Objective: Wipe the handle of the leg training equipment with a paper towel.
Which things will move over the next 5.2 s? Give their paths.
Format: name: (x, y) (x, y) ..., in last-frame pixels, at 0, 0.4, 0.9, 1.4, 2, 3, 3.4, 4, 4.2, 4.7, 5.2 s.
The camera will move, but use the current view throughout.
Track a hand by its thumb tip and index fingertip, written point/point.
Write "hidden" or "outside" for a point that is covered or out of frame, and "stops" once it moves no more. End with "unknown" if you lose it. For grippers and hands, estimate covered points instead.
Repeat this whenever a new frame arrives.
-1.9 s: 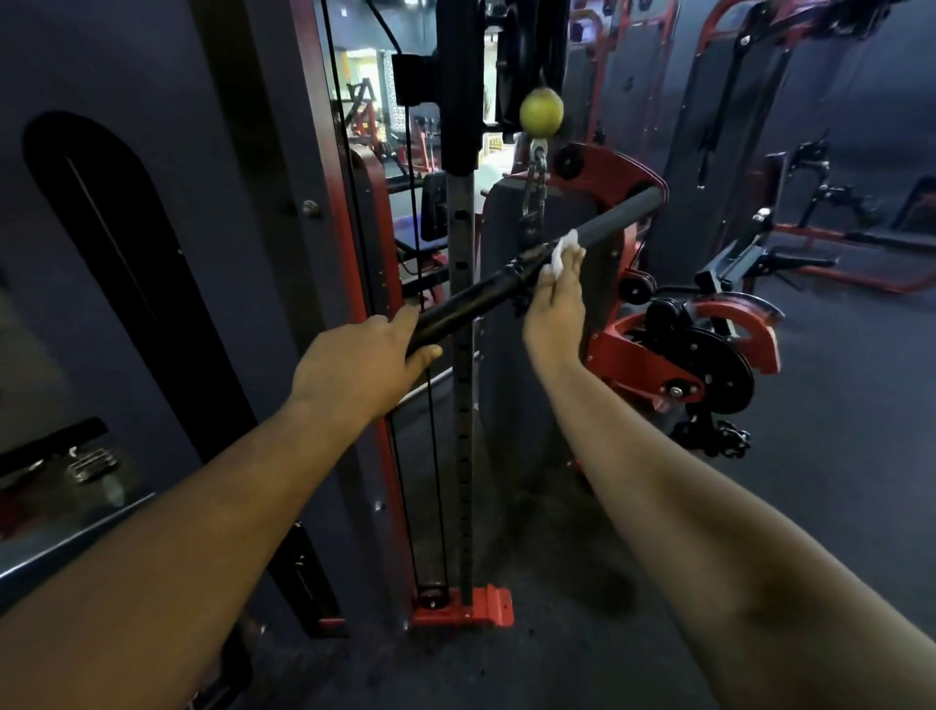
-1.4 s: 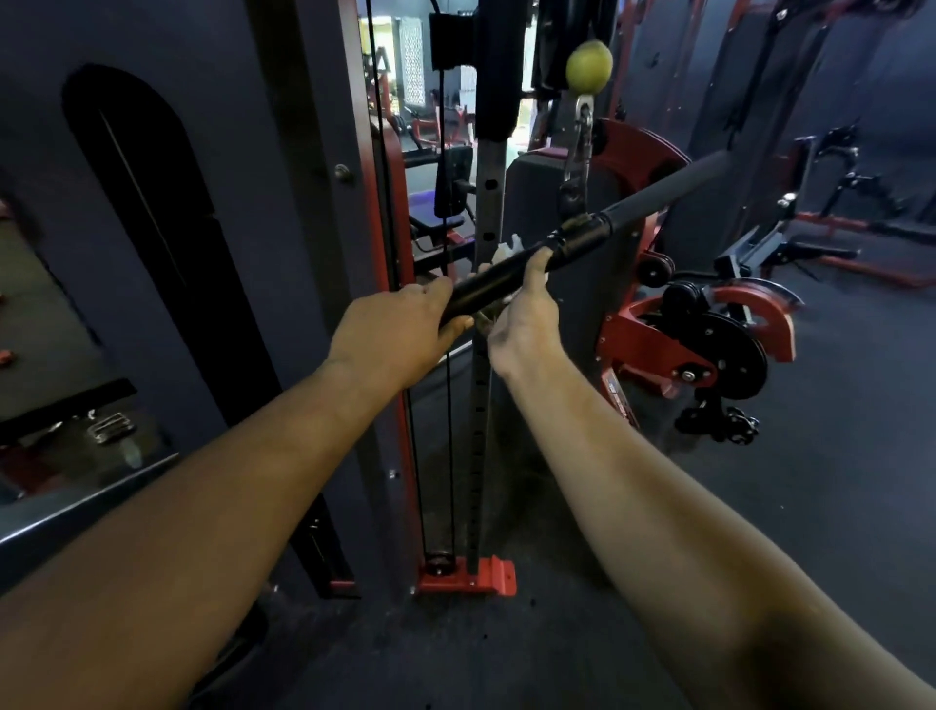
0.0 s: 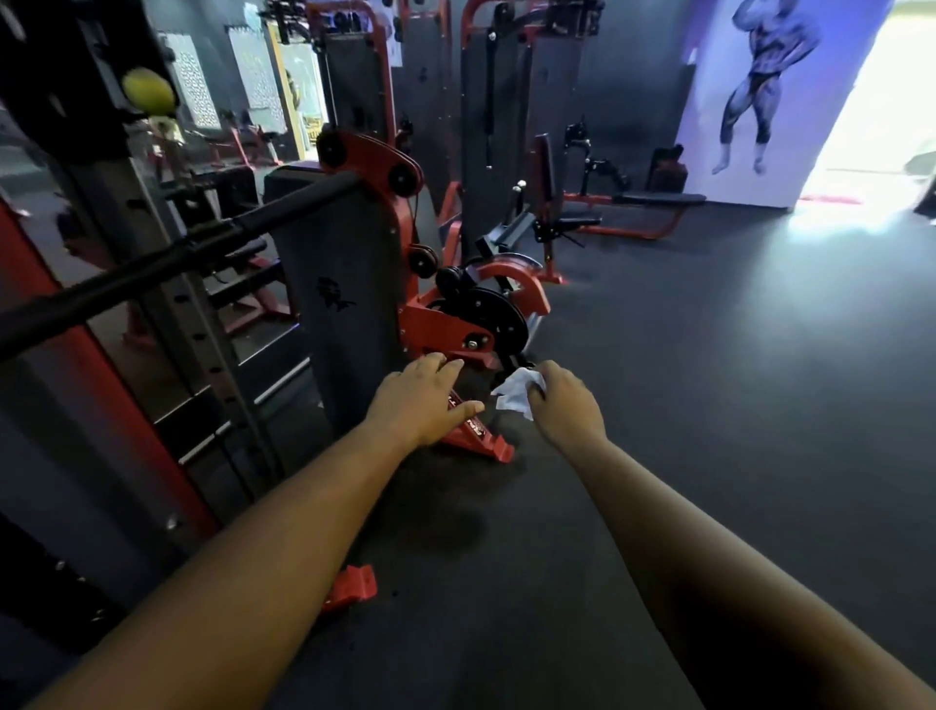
white paper towel: (516, 391) (548, 368) (573, 328) (619, 296) (593, 248) (570, 220) (545, 211) (520, 186) stops
left hand: (479, 401)/(456, 352) (525, 370)/(508, 333) (551, 327)/(536, 306) (603, 295)/(585, 280) (578, 253)/(564, 244) (552, 226)/(536, 224) (523, 222)/(506, 221) (508, 225)/(492, 227) stops
right hand: (538, 382)/(539, 385) (564, 360)/(570, 366) (589, 324)/(593, 332) (632, 293)/(634, 299) (602, 247)/(603, 248) (574, 220)/(575, 221) (550, 208)/(546, 207) (527, 187)/(520, 188) stops

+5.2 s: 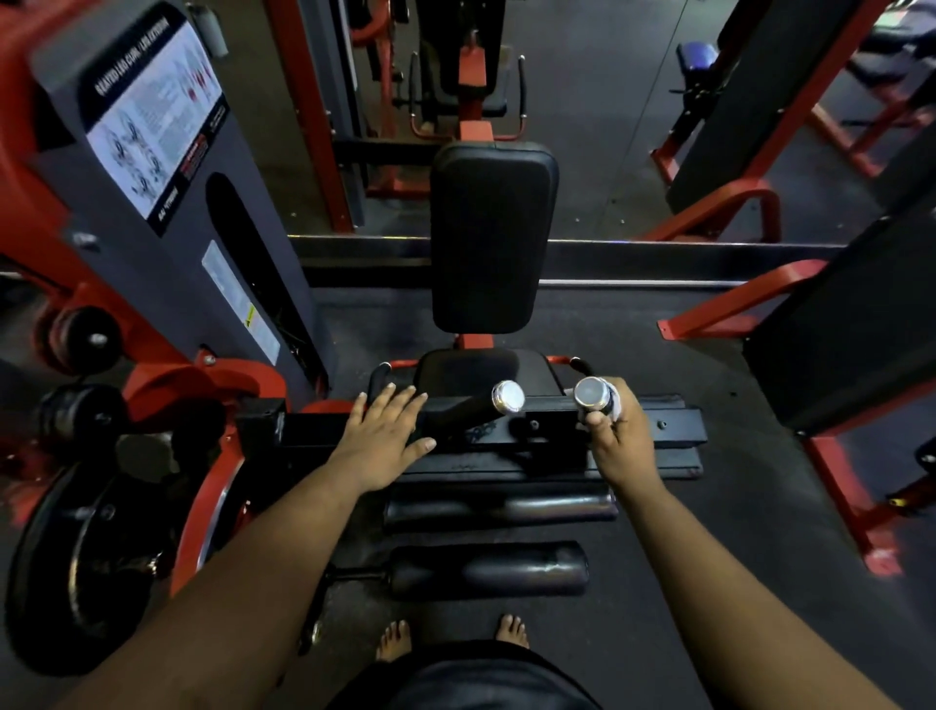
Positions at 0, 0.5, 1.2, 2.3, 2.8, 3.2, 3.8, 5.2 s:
white paper towel: (610, 401) (611, 407) (585, 409) hidden (595, 374) (613, 391) (605, 392) (624, 443)
right hand: (595, 400)/(580, 389) (604, 392)/(587, 403) (617, 379)/(577, 394) (615, 387)/(584, 379) (611, 388)/(586, 376) (621, 401)/(605, 390) (612, 395)/(592, 384) (619, 452)/(624, 430)

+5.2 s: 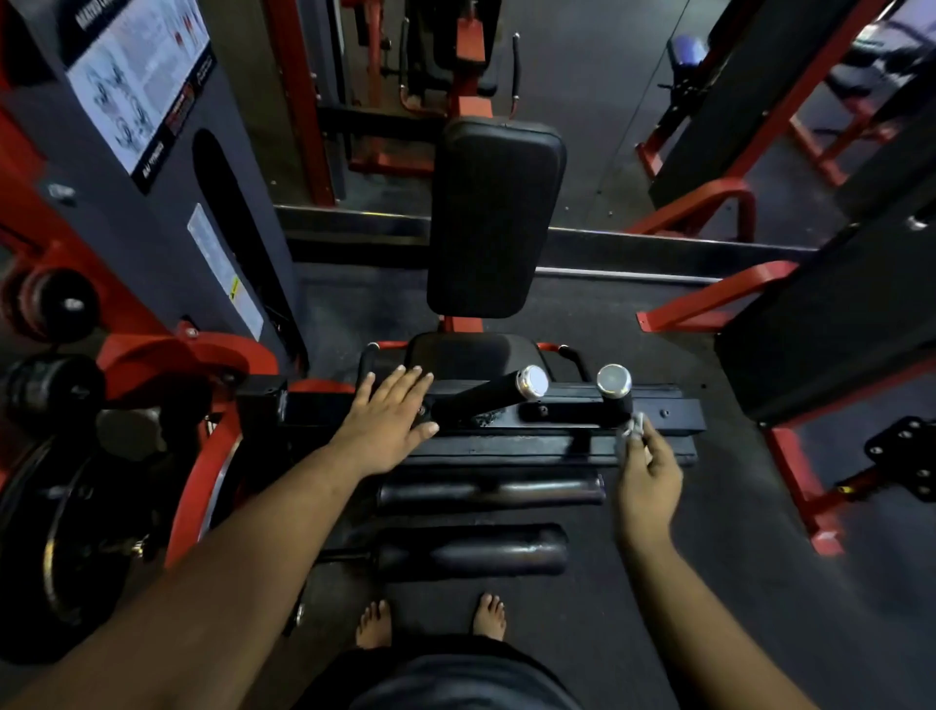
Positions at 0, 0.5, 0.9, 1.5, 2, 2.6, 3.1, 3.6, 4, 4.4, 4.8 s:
white paper towel: (635, 430) (492, 432) (468, 419) hidden hidden hidden (440, 412) (445, 411) (448, 410) (452, 409) (455, 397)
left hand: (435, 419)/(427, 369) (398, 424)/(395, 371) stops
right hand: (631, 438)/(635, 417) (500, 416)/(498, 410) (520, 370)/(503, 363) (445, 404)/(449, 381) (436, 437)/(432, 393) (446, 441)/(484, 399) (475, 424)/(448, 386) (470, 433)/(433, 386) (464, 436)/(497, 398) (473, 438)/(457, 403) (478, 393)/(491, 393)

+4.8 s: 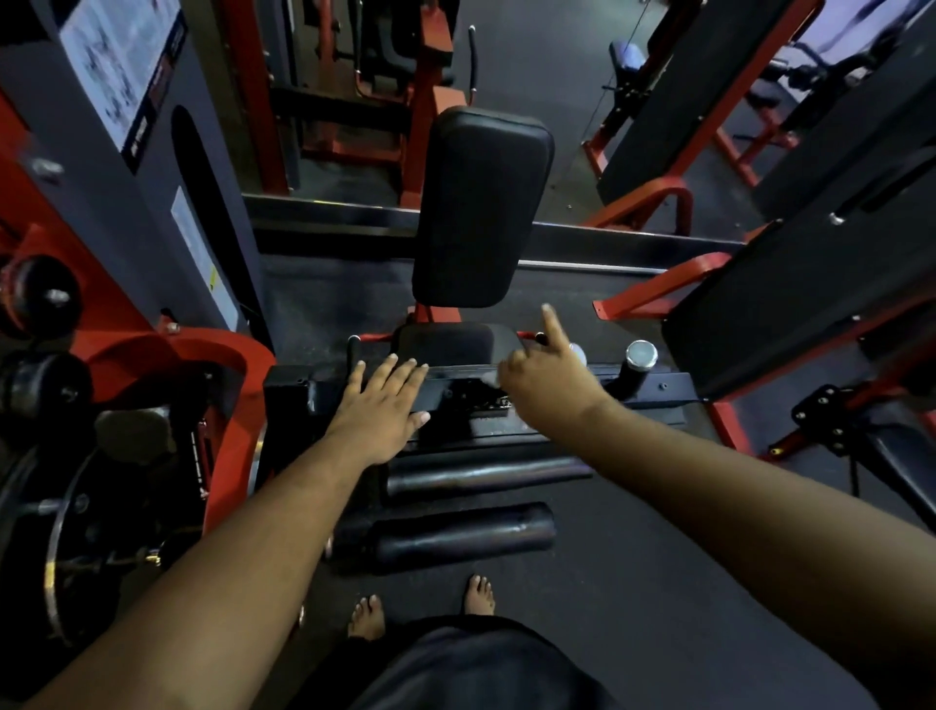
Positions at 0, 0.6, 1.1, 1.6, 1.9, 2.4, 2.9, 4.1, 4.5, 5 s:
white paper towel: (494, 378) (593, 355) (600, 454) (743, 459) (777, 419) (737, 346) (666, 328) (574, 388) (570, 382) (558, 348)
left hand: (427, 407)/(421, 359) (430, 410)/(420, 357) (544, 480)/(507, 428) (708, 500)/(675, 452) (738, 466)/(707, 426) (716, 379)/(682, 355) (660, 374)/(623, 373) (558, 399)/(528, 398) stops
right hand: (521, 371)/(525, 372) (561, 370)/(555, 352) (602, 434)/(605, 443) (750, 466)/(752, 455) (774, 406)/(773, 414) (745, 345)/(743, 336) (675, 325)/(664, 325) (590, 394)/(575, 397) (579, 375)/(563, 377) (563, 341)/(551, 345)

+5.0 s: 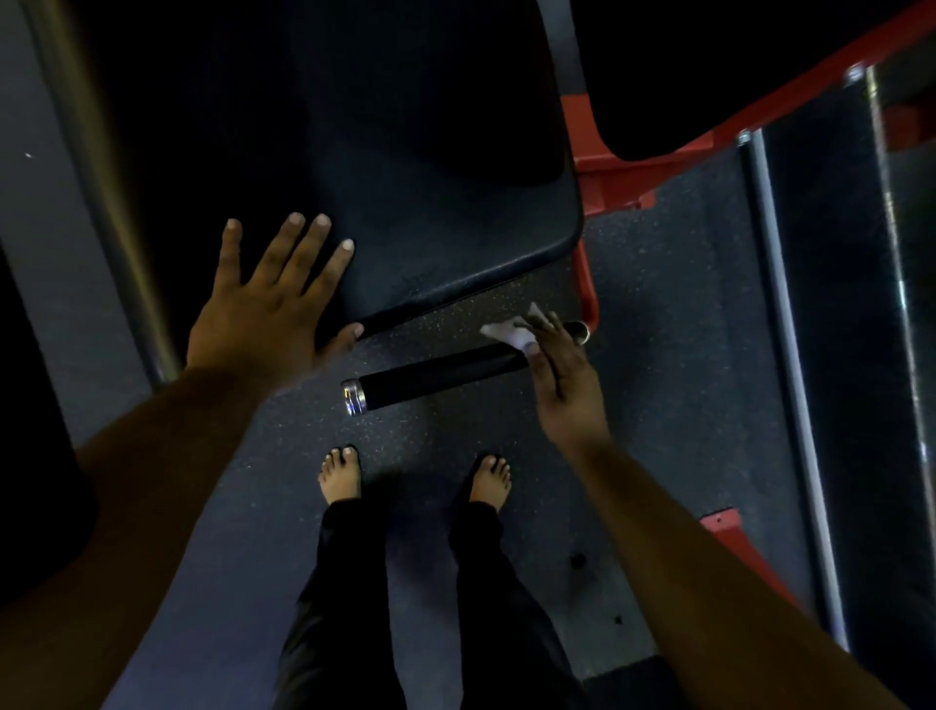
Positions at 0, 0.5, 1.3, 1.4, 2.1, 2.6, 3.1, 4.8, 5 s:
white paper towel: (513, 331) (547, 320) (533, 326) (519, 331) (415, 350) (394, 353) (397, 359) (415, 404) (449, 388)
right hand: (534, 343)/(522, 314) (569, 325)/(557, 327) (550, 309)/(527, 331) (537, 316)/(515, 334) (415, 396)/(407, 345) (387, 398)/(382, 359) (423, 369)/(424, 365) (406, 400)/(414, 391) (508, 365)/(443, 342)

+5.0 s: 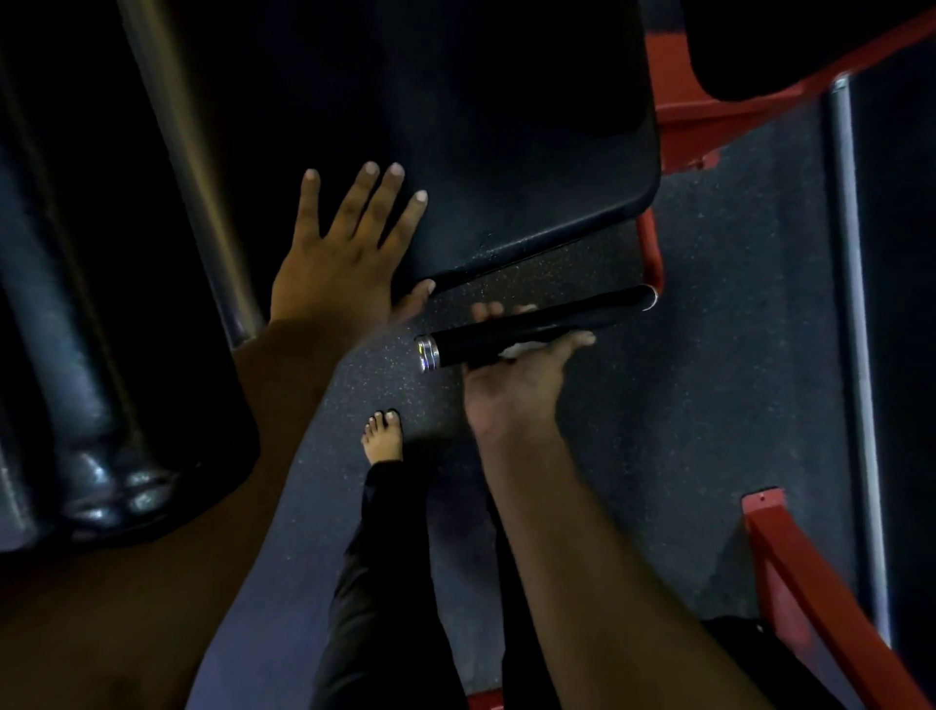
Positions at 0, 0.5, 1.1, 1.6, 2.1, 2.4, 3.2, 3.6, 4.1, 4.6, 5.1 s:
white paper towel: (521, 348) (466, 321) (595, 334) (623, 282) (627, 280) (629, 278) (577, 280) (567, 291) (589, 281) (612, 271) (630, 288)
right hand: (584, 325)/(515, 301) (543, 317)/(453, 311) (678, 291)/(585, 277) (683, 281)/(641, 276) (646, 271)/(630, 269) (634, 280)/(613, 276) (580, 296)/(560, 293) (584, 282)/(566, 301) (580, 289)/(568, 303) (595, 288)/(581, 284) (644, 296)/(664, 285)

